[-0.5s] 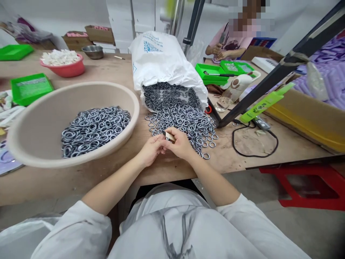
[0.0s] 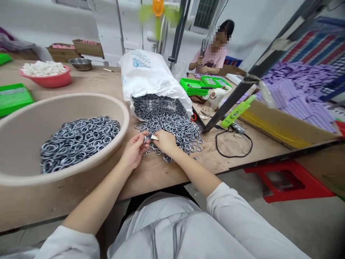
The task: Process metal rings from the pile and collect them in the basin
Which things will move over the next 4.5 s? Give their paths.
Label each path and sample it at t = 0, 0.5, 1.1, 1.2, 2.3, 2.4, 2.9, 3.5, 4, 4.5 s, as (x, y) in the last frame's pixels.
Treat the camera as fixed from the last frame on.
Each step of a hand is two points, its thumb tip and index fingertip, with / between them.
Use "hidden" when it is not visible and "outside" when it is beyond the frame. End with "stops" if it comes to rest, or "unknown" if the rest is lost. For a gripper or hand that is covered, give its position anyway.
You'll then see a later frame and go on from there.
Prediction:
small white-handled trimming knife: (154, 137) (159, 137) (158, 140) (159, 140) (160, 141) stops
left hand: (147, 135)/(147, 134) (155, 139)/(153, 145) (156, 140)/(151, 148) (156, 140)/(152, 149) (157, 142)/(152, 150) (157, 142)/(152, 150) (157, 142)/(152, 149) (155, 141)/(151, 149) (156, 141)/(151, 149) (152, 137)/(149, 146)
right hand: (154, 139)/(155, 139) (152, 142)/(154, 140) (150, 144)/(153, 141) (150, 144)/(153, 142) (151, 143)/(155, 144) (151, 143)/(155, 144) (151, 143)/(155, 144) (151, 143)/(155, 144) (152, 142)/(156, 144) (153, 141)/(157, 146)

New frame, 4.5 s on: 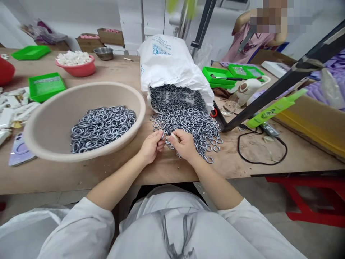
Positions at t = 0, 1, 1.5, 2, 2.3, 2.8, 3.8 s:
small white-handled trimming knife: (175, 137) (182, 125) (182, 129) (176, 132) (173, 132) (173, 135) (171, 137)
right hand: (167, 135)/(171, 140) (176, 128)/(179, 128) (179, 130)/(181, 130) (168, 130)/(170, 133) (165, 135)/(166, 133) (164, 137)/(166, 133) (164, 139)/(166, 143)

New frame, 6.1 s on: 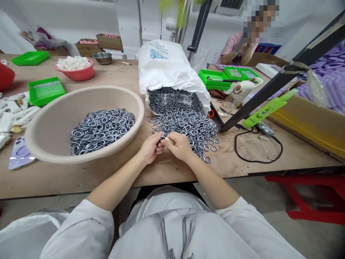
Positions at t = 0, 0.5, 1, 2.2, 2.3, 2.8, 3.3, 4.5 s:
small white-handled trimming knife: (169, 140) (173, 131) (173, 133) stops
left hand: (166, 132)/(160, 141) (167, 133)/(166, 135) unknown
right hand: (162, 139)/(168, 146) (169, 133)/(173, 131) (167, 137)/(168, 137) (164, 135)/(164, 137) (164, 134)/(164, 137) (161, 138)/(165, 137) (163, 136)/(166, 138) (163, 136)/(166, 138)

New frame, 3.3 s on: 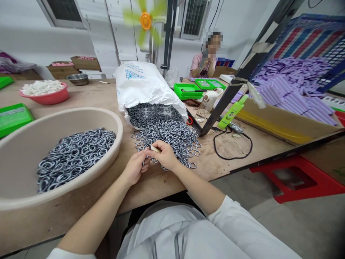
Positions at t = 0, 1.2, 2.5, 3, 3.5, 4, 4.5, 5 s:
right hand: (145, 152)/(150, 152) (144, 151)/(149, 152) (144, 152)/(149, 152) (145, 151)/(150, 153) (144, 152)/(148, 151) (146, 149)/(150, 151) (145, 155)/(151, 159) (151, 145)/(156, 151)

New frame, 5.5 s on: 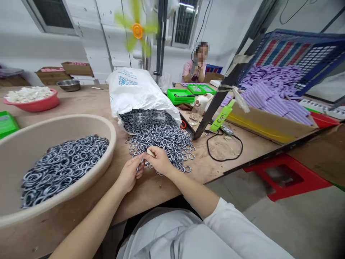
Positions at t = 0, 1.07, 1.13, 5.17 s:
small white-handled trimming knife: (150, 153) (160, 147) (159, 146) (197, 166)
right hand: (142, 153)/(150, 158) (153, 144)/(157, 152) (153, 145)/(155, 151) (190, 163)/(189, 162)

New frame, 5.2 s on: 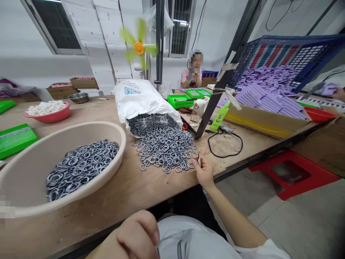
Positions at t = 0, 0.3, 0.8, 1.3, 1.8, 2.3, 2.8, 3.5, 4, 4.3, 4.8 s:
small white-handled trimming knife: (199, 162) (199, 161) (199, 162) (176, 160) (193, 154) (202, 155) (204, 155) (204, 155) (204, 156) (204, 155) (201, 156)
right hand: (193, 160)/(192, 159) (193, 159)/(192, 160) (192, 160)/(191, 160) (171, 159)/(177, 166) (187, 154)/(189, 160) (197, 153)/(197, 159) (198, 153)/(200, 160) (198, 153)/(199, 159) (198, 153)/(199, 160) (198, 154)/(198, 160) (194, 155)/(195, 162)

